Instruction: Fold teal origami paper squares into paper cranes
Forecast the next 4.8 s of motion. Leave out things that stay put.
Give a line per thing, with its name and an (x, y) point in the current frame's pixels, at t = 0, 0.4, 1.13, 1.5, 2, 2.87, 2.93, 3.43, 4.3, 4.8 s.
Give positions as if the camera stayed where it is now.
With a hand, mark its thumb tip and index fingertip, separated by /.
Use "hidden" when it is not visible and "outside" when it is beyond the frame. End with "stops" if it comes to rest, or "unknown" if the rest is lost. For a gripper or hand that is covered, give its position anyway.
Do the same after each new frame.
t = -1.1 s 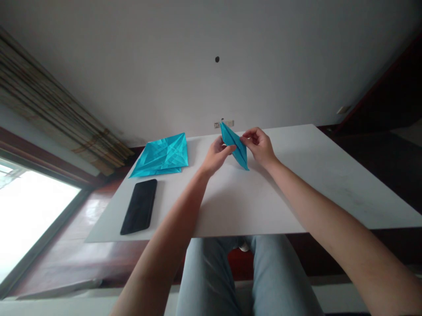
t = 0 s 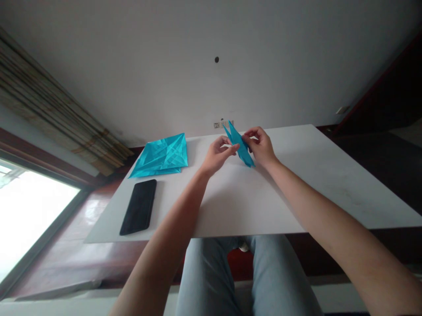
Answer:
teal origami paper square: (240, 146) (238, 143) (236, 146) (237, 147) (235, 149) (230, 125) (229, 126) (232, 134) (233, 136) (232, 138)
left hand: (241, 145)/(230, 146) (235, 136)/(225, 142) (231, 136)/(225, 138) (236, 141)/(229, 139) (234, 141)/(228, 138) (251, 155)/(250, 138) (252, 156)/(251, 141) (260, 164)/(256, 152) (256, 159)/(253, 148) (258, 161)/(255, 152)
right hand: (241, 135)/(246, 136) (242, 133)/(247, 133) (240, 142)/(242, 143) (240, 143)/(241, 143) (240, 140)/(241, 138) (227, 153)/(223, 137) (225, 155)/(219, 142) (229, 157)/(223, 149) (228, 159)/(224, 151) (226, 159)/(223, 155)

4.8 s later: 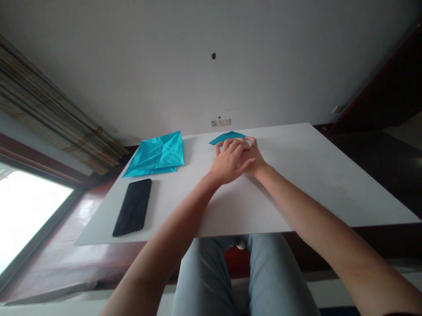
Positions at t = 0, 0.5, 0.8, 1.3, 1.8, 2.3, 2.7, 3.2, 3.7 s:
left hand: (255, 160)/(252, 150) (252, 155)/(249, 154) (220, 134)/(212, 127) (226, 139)/(222, 141) (225, 137)/(220, 140) (225, 136)/(221, 138) (222, 137)/(221, 139) (220, 135)/(223, 139) (228, 136)/(228, 139)
right hand: (223, 158)/(220, 153) (225, 155)/(221, 150) (230, 139)/(226, 132) (232, 139)/(231, 132) (231, 139)/(229, 137) (227, 147)/(229, 140) (226, 148)/(230, 143) (228, 147)/(229, 142) (228, 143)/(231, 144)

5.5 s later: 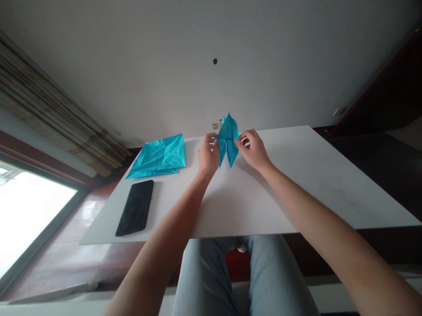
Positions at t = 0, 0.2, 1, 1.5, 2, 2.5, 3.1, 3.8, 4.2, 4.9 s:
teal origami paper square: (228, 139) (225, 139) (228, 139) (231, 135) (235, 139) (231, 141) (232, 138) (231, 140) (235, 132) (232, 130)
right hand: (233, 139)/(239, 142) (231, 140)/(237, 143) (233, 145)/(237, 146) (242, 139)/(245, 140) (239, 141)/(241, 138) (242, 140)/(237, 135) (243, 138)/(243, 135) (243, 136)/(241, 131) (246, 133)/(247, 133) (232, 144)/(237, 145)

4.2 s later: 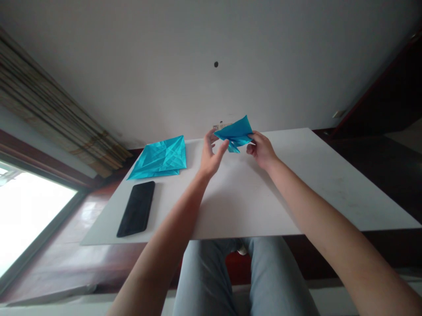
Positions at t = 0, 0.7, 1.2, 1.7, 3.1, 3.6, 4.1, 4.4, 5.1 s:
left hand: (226, 141)/(216, 129) (224, 142)/(222, 132) (219, 137)/(221, 137) (228, 143)/(224, 143) (234, 144)/(230, 146) (234, 148)/(230, 144) (237, 145)/(226, 138) (235, 142)/(233, 146) (227, 148)/(221, 142)
right hand: (247, 135)/(247, 135) (233, 145)/(237, 147) (234, 142)/(241, 146) (241, 131)/(242, 143) (237, 139)/(238, 134) (239, 136)/(238, 136) (240, 135)/(253, 122) (236, 137)/(242, 135) (235, 139)/(237, 144)

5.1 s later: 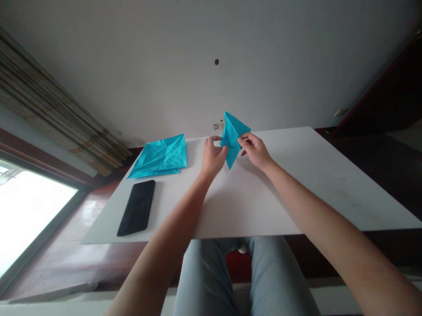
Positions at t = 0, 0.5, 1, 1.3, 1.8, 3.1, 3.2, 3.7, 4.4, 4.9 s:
teal origami paper square: (233, 136) (234, 130) (242, 137) (231, 127) (223, 132) (233, 157) (235, 158) (234, 157) (162, 149) (167, 155)
left hand: (228, 146)/(222, 140) (222, 139)/(216, 142) (229, 143)/(221, 136) (217, 132)/(214, 133) (206, 127)/(208, 130) (236, 163)/(225, 150) (228, 158)/(213, 149) (219, 154)/(212, 153) (144, 149)/(140, 150) (178, 161)/(164, 151)

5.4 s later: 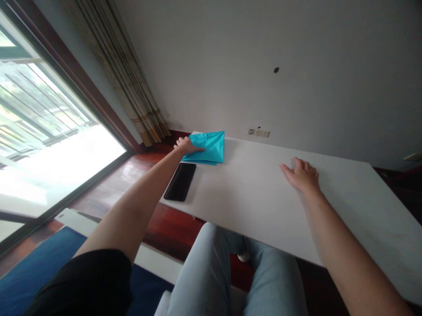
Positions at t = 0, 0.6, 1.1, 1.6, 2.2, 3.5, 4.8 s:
teal origami paper square: (206, 147) (201, 143) (235, 134) (271, 156) (275, 168) (269, 176) (282, 155)
left hand: (205, 149)/(188, 139) (194, 140)/(189, 137) (231, 127)/(226, 127) (262, 151)/(255, 149) (249, 148)/(247, 154) (265, 146)/(255, 158) (273, 170)/(255, 171)
right hand: (283, 164)/(295, 159) (282, 165)/(296, 158) (290, 155)/(281, 156) (287, 158)/(282, 156) (296, 159)/(296, 160) (268, 171)/(262, 169) (285, 154)/(283, 155)

